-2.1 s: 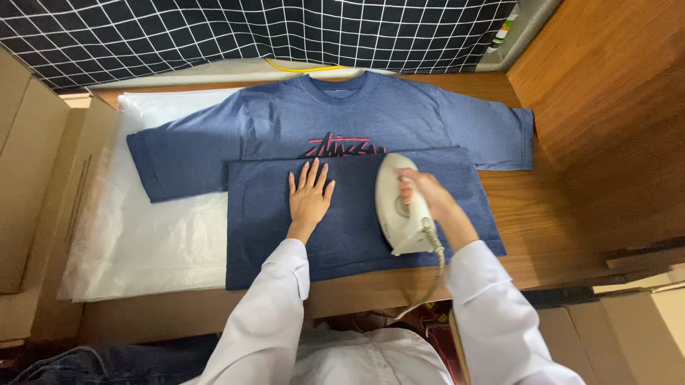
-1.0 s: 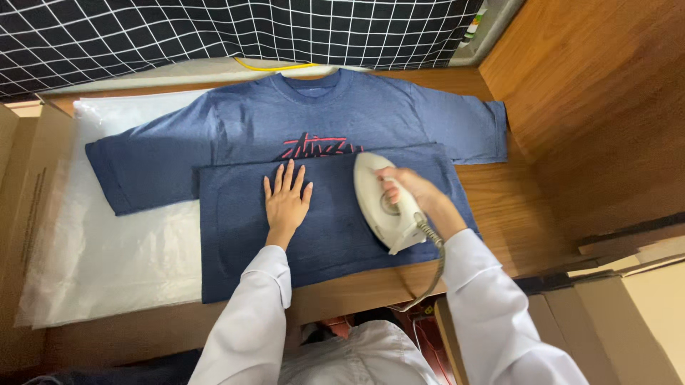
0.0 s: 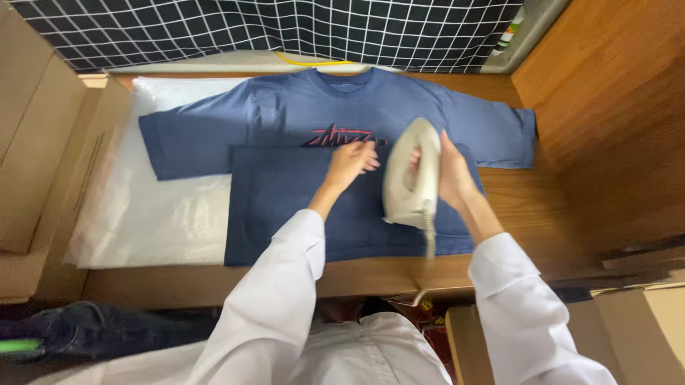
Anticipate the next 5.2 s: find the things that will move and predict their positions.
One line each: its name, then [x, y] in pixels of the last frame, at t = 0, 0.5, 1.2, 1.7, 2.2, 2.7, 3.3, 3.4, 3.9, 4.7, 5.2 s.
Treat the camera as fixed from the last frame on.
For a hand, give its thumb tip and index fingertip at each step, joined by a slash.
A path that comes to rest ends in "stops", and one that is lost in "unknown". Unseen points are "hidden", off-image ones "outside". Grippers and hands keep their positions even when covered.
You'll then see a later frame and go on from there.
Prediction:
white clothes iron: [413, 176] [367, 195] [242, 196] [312, 200] [341, 222] [242, 245] [371, 253] [362, 257] [258, 276] [269, 265] [255, 290]
left hand: [369, 145]/[376, 154] [386, 178]/[373, 176] [243, 171]/[233, 177] [315, 176]/[305, 186] [350, 203]/[335, 204] [236, 217]/[228, 226] [382, 230]/[368, 234] [371, 232]/[356, 234] [248, 250]/[238, 257] [268, 240]/[257, 245] [265, 256]/[259, 263]
right hand: [439, 131]/[415, 149] [399, 157]/[395, 161] [397, 176]/[406, 161] [385, 197]/[387, 183] [388, 212]/[392, 194] [388, 215]/[390, 198] [407, 243]/[405, 228] [407, 242]/[404, 227] [408, 241]/[406, 225] [365, 239]/[371, 216] [312, 247]/[314, 240]

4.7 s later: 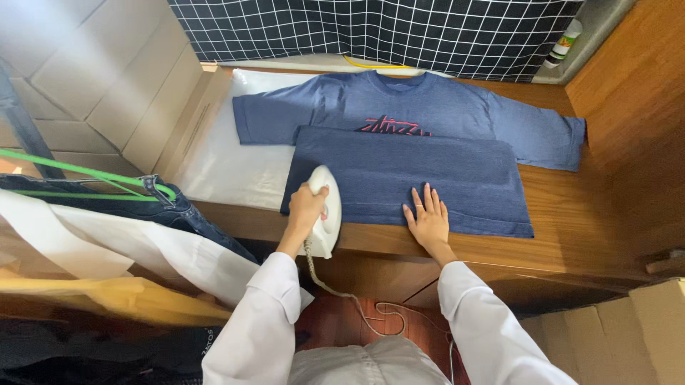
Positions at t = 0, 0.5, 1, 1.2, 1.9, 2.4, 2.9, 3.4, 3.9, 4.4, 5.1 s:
white clothes iron: [322, 212] [313, 215] [384, 218] [403, 221] [495, 244] [527, 251] [528, 244] [596, 227] [615, 190] [613, 192] [608, 190]
left hand: [325, 189]/[315, 195] [325, 186]/[318, 197] [388, 181]/[377, 196] [375, 183]/[372, 183] [371, 198]/[362, 184] [382, 197]/[372, 185] [420, 211]/[409, 194] [419, 205]/[409, 193] [417, 202]/[408, 192] [416, 202]/[407, 192] [380, 140]/[375, 128]
right hand: [405, 208]/[414, 191] [360, 198]/[361, 196] [384, 190]/[398, 195] [399, 195]/[404, 199] [512, 216]/[519, 230] [532, 220]/[542, 230] [539, 215]/[544, 228] [601, 216]/[611, 227] [610, 199]/[622, 209] [585, 214]/[609, 217] [513, 147]/[515, 132]

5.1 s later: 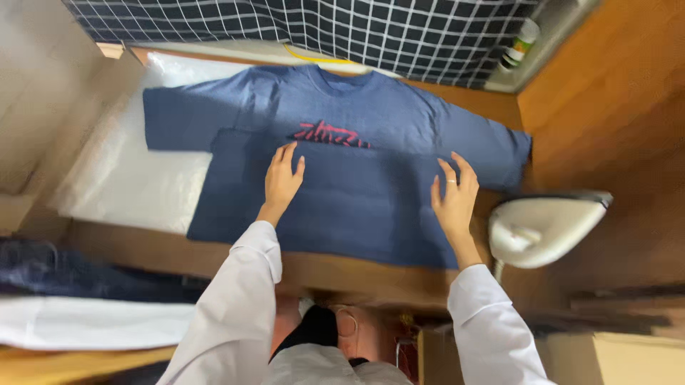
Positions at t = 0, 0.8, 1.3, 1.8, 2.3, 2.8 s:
blue T-shirt with red logo: [329, 161] [329, 161] [329, 161] [321, 192] [298, 295] outside
left hand: [301, 158]/[296, 143] [295, 80]/[293, 68] [300, 81]/[290, 73] [245, 102]/[228, 114] [149, 264]/[137, 269] outside
right hand: [439, 177]/[440, 162] [396, 100]/[402, 82] [400, 108]/[409, 99] [413, 146]/[427, 140] [466, 297]/[490, 314] outside

